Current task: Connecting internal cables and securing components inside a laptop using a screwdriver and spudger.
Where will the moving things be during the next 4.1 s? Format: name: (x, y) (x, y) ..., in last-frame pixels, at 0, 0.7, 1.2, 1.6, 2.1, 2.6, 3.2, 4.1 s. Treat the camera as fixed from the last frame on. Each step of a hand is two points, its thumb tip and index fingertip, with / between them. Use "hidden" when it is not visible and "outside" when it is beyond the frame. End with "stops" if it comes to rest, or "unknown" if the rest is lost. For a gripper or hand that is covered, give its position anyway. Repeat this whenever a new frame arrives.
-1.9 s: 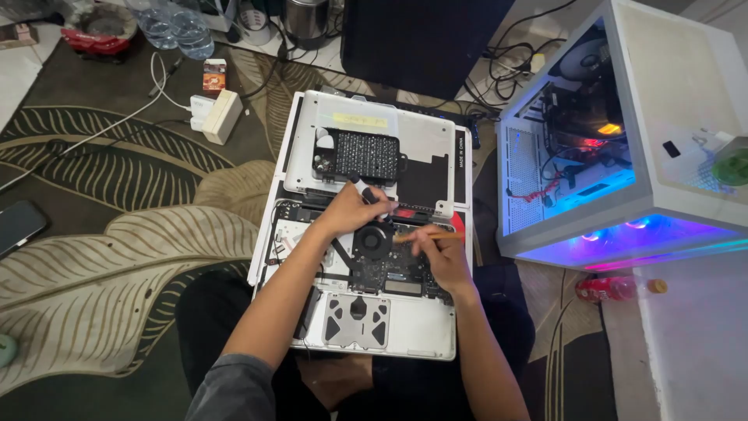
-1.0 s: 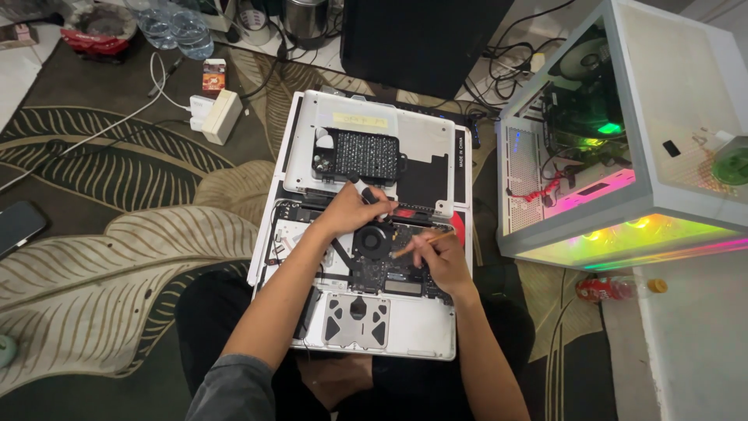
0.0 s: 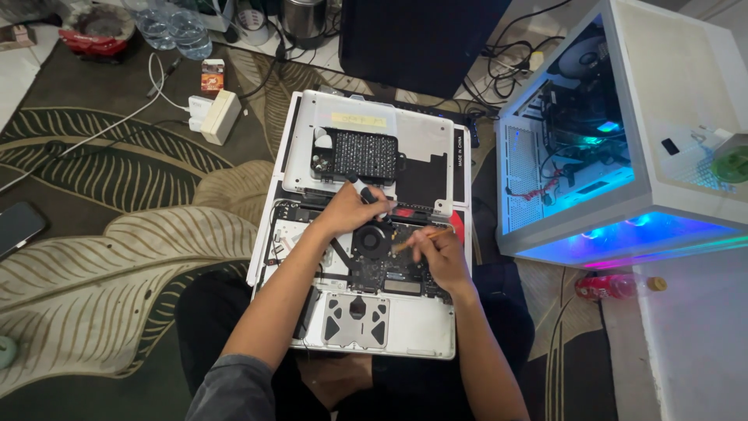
orange-handled cleaning brush: (423, 240) (424, 239) (425, 237) (427, 236) (427, 235) (427, 233) (435, 234) (439, 227)
right hand: (416, 233)/(408, 248) (417, 232)/(409, 247) (416, 230)/(409, 248) (419, 229)/(410, 241) (416, 231)/(407, 241) (423, 227)/(413, 242) (422, 227)/(415, 241) (430, 221)/(420, 234)

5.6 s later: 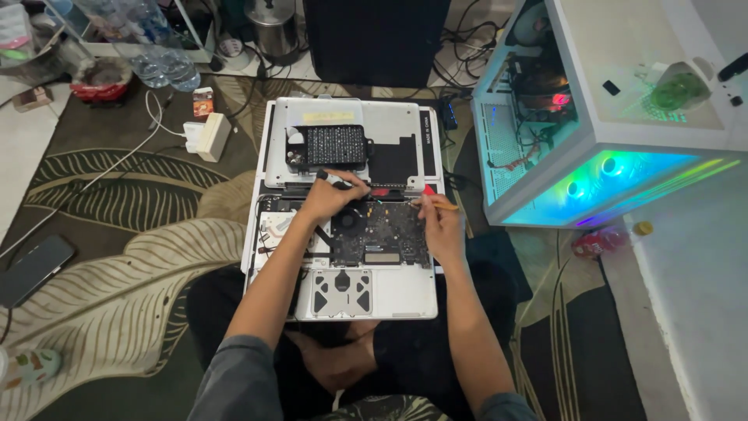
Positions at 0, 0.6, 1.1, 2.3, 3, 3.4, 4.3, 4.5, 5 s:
orange-handled cleaning brush: (437, 205) (438, 202) (444, 225) (447, 220) (446, 211) (443, 214) (455, 206) (452, 210) (449, 215)
right hand: (425, 197)/(417, 206) (429, 196)/(421, 214) (435, 223)/(432, 243) (441, 213)/(437, 231) (442, 206)/(436, 226) (438, 205)/(432, 224) (447, 199)/(440, 216) (446, 201)/(439, 220) (445, 207)/(438, 224)

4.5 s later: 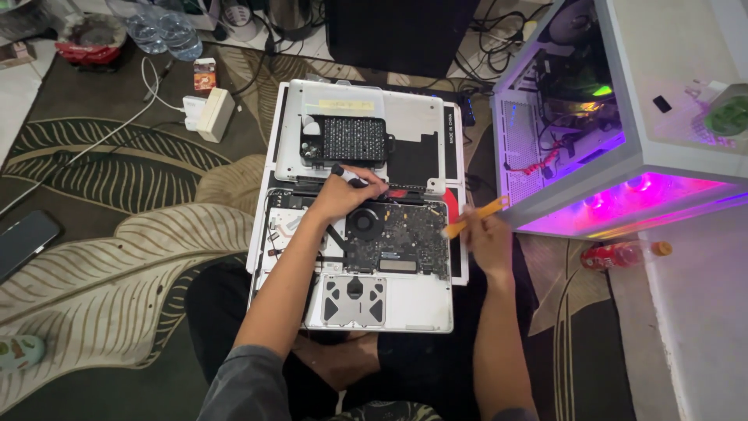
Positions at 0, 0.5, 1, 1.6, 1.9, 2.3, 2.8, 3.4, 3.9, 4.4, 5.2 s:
orange-handled cleaning brush: (473, 219) (470, 224) (468, 220) (462, 229) (477, 223) (472, 228) (474, 222) (467, 233) (474, 223) (477, 219) (466, 223)
right hand: (468, 208)/(459, 228) (466, 215)/(457, 232) (461, 212)/(457, 232) (453, 224)/(449, 238) (468, 216)/(462, 228) (463, 222)/(457, 234) (465, 215)/(458, 230) (456, 229)/(452, 246) (466, 215)/(462, 234) (464, 207)/(461, 232) (456, 214)/(453, 235)

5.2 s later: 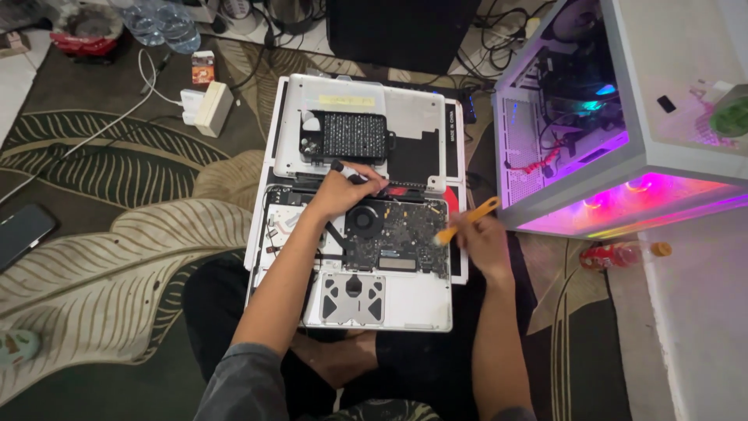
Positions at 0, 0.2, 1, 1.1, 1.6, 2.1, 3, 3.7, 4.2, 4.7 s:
orange-handled cleaning brush: (466, 221) (468, 224) (450, 252) (449, 253) (447, 248) (446, 246) (448, 245) (447, 246) (473, 223) (463, 225)
right hand: (456, 212)/(453, 232) (463, 216)/(454, 230) (440, 254)/(435, 262) (439, 256)/(434, 265) (438, 248)/(432, 259) (437, 246)/(431, 257) (437, 247)/(431, 256) (437, 246)/(431, 256) (466, 217)/(456, 226) (449, 218)/(446, 242)

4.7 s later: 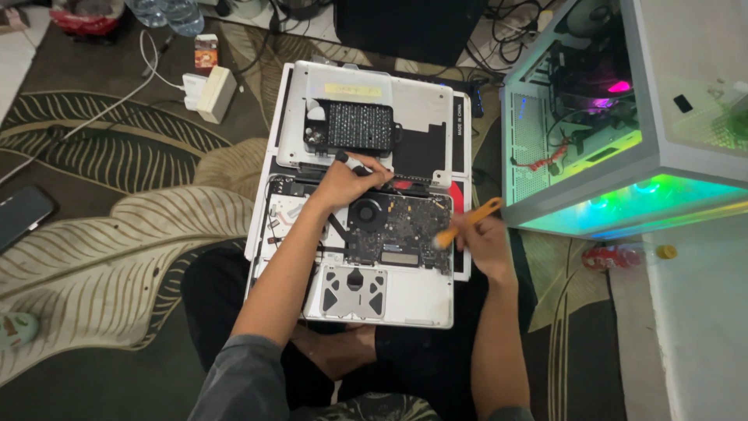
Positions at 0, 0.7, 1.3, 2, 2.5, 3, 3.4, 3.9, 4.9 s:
orange-handled cleaning brush: (467, 222) (475, 220) (481, 206) (489, 186) (456, 192) (457, 198) (461, 210) (447, 211) (442, 210)
right hand: (454, 214)/(450, 238) (465, 213)/(458, 233) (475, 198)/(462, 209) (486, 172)/(471, 187) (444, 186)/(438, 188) (443, 193)/(442, 190) (450, 204)/(442, 208) (437, 205)/(427, 215) (433, 202)/(423, 203)

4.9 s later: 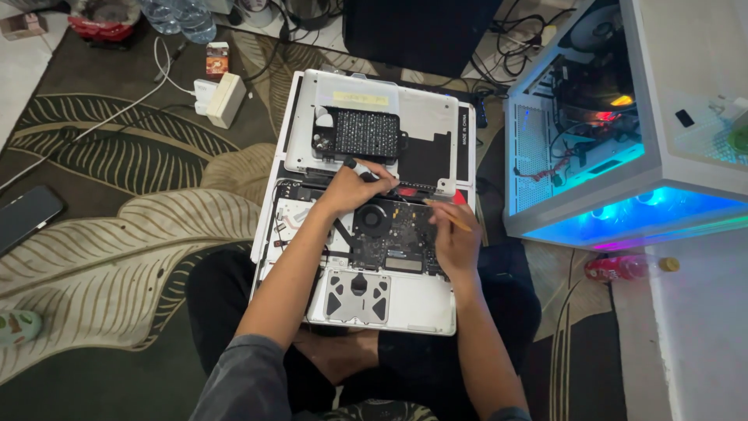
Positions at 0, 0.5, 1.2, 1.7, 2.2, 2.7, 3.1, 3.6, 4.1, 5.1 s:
orange-handled cleaning brush: (448, 215) (449, 213) (443, 215) (441, 222) (439, 230) (436, 225) (439, 218) (448, 211) (448, 209) (442, 211)
right hand: (439, 207)/(429, 208) (436, 205)/(431, 216) (436, 209)/(425, 222) (433, 213)/(427, 233) (430, 219)/(428, 244) (425, 224)/(421, 240) (427, 215)/(419, 228) (438, 204)/(429, 218) (436, 201)/(429, 212) (431, 208)/(426, 224)

